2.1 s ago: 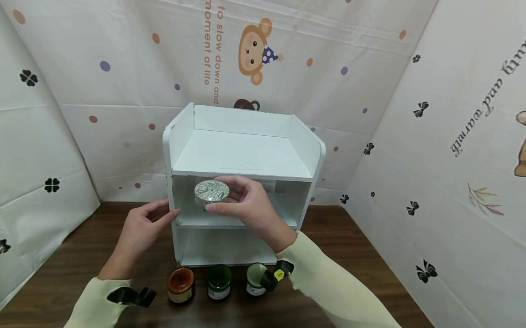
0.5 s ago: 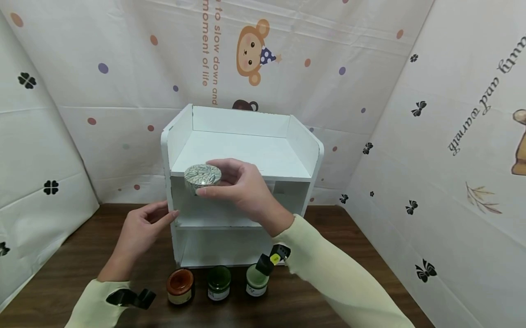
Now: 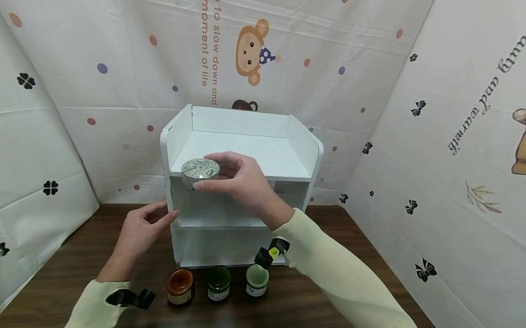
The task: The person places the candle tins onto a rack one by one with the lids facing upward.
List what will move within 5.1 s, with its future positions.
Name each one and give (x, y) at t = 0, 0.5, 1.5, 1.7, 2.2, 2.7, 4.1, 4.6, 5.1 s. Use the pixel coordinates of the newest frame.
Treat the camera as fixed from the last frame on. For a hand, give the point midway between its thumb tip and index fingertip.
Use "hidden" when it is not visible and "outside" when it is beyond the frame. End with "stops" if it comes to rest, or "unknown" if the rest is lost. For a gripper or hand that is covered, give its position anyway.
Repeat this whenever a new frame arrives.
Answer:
round patterned candle tin: (200, 172) (201, 163) (201, 154) (199, 153) (202, 147) (203, 145) (201, 151) stops
right hand: (200, 172) (199, 162) (197, 152) (197, 151) (200, 145) (201, 143) (200, 149) stops

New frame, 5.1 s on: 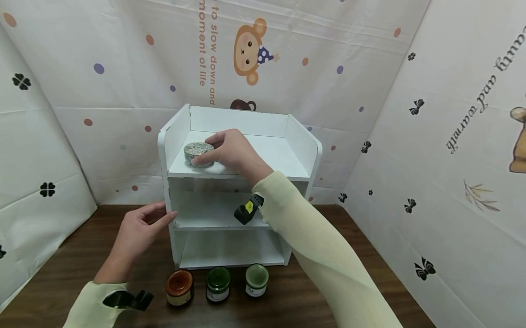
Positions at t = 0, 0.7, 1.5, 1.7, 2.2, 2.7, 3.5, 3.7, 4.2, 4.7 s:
right hand: (198, 151) (200, 151) (212, 147) (216, 146) (226, 149) (236, 150) (245, 167) (248, 174) (252, 188) (257, 200)

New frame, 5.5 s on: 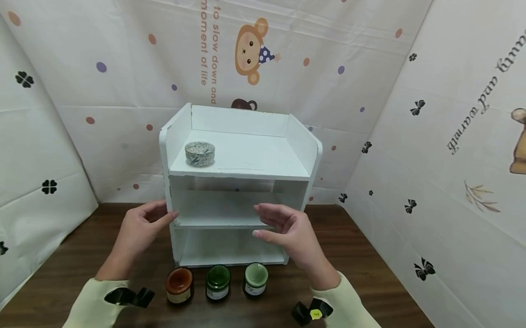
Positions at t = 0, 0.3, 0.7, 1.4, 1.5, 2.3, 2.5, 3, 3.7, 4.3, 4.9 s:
right hand: (258, 222) (256, 230) (257, 240) (257, 260) (257, 262) (257, 274) (257, 274) (257, 276) (255, 279) stops

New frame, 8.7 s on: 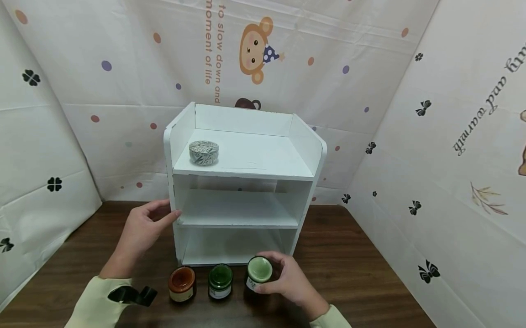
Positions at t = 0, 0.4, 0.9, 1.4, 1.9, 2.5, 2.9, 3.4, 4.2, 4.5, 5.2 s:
right hand: (256, 275) (257, 273) (258, 272) (257, 272) (258, 272) (261, 272) (264, 273) (262, 269) stops

